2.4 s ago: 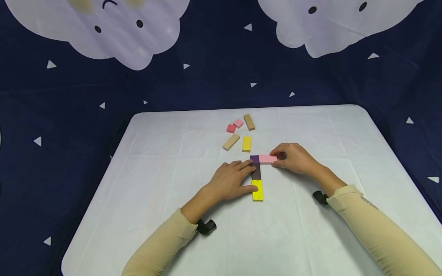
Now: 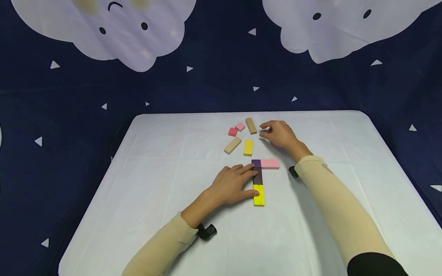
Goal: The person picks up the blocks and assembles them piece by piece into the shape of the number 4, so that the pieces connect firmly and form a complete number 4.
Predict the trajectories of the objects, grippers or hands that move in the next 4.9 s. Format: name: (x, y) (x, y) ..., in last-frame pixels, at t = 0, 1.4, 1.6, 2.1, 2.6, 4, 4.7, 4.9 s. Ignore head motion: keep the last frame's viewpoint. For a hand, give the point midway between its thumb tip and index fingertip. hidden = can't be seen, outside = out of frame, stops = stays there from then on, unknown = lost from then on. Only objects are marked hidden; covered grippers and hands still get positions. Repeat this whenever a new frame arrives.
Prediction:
plain wooden rectangular block: (251, 126) (251, 126) (252, 128) (253, 128) (253, 129) (258, 142) (255, 147) (255, 147)
yellow rectangular block: (249, 148) (249, 148) (249, 148) (249, 148) (249, 148) (247, 154) (243, 156) (243, 156)
right hand: (261, 131) (255, 131) (255, 128) (253, 129) (254, 131) (259, 143) (256, 144) (256, 142)

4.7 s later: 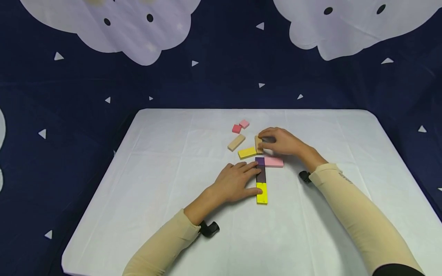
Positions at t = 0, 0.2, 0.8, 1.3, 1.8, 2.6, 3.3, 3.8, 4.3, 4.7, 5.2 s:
right hand: (260, 142) (260, 140) (259, 144) (259, 144) (260, 142) (264, 155) (263, 171) stops

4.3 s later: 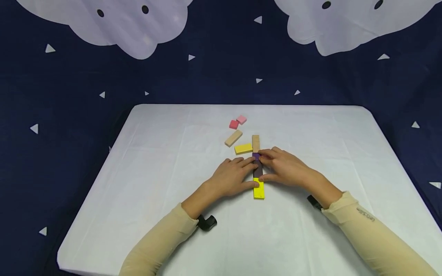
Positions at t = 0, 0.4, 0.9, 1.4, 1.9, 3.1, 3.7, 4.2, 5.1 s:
left hand: (259, 175) (253, 165) (244, 156) (242, 153) (241, 153) (240, 151) (238, 151) (238, 156) (239, 158)

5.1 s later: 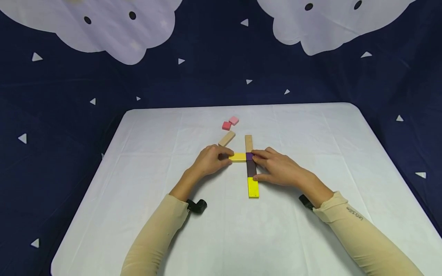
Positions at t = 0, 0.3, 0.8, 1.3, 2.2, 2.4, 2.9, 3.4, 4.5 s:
left hand: (233, 159) (233, 158) (234, 156) (227, 136) (225, 122) (225, 121) (227, 124) (227, 124) (222, 126)

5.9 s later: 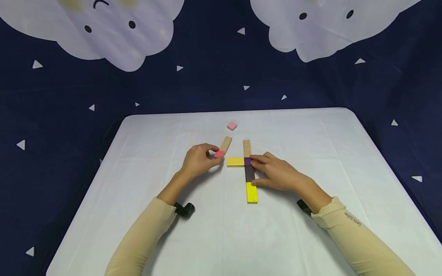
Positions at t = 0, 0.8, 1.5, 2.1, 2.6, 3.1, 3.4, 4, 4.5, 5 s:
left hand: (220, 155) (223, 160) (223, 161) (222, 162) (223, 158) (221, 145) (225, 140) (227, 146) stops

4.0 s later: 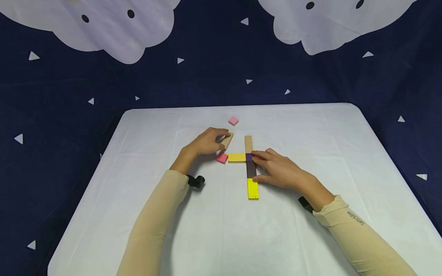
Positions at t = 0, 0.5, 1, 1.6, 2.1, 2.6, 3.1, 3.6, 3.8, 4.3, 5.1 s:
left hand: (228, 141) (228, 141) (227, 141) (227, 143) (227, 143) (227, 144) (227, 144) (227, 144) (229, 146) (229, 148) (227, 152)

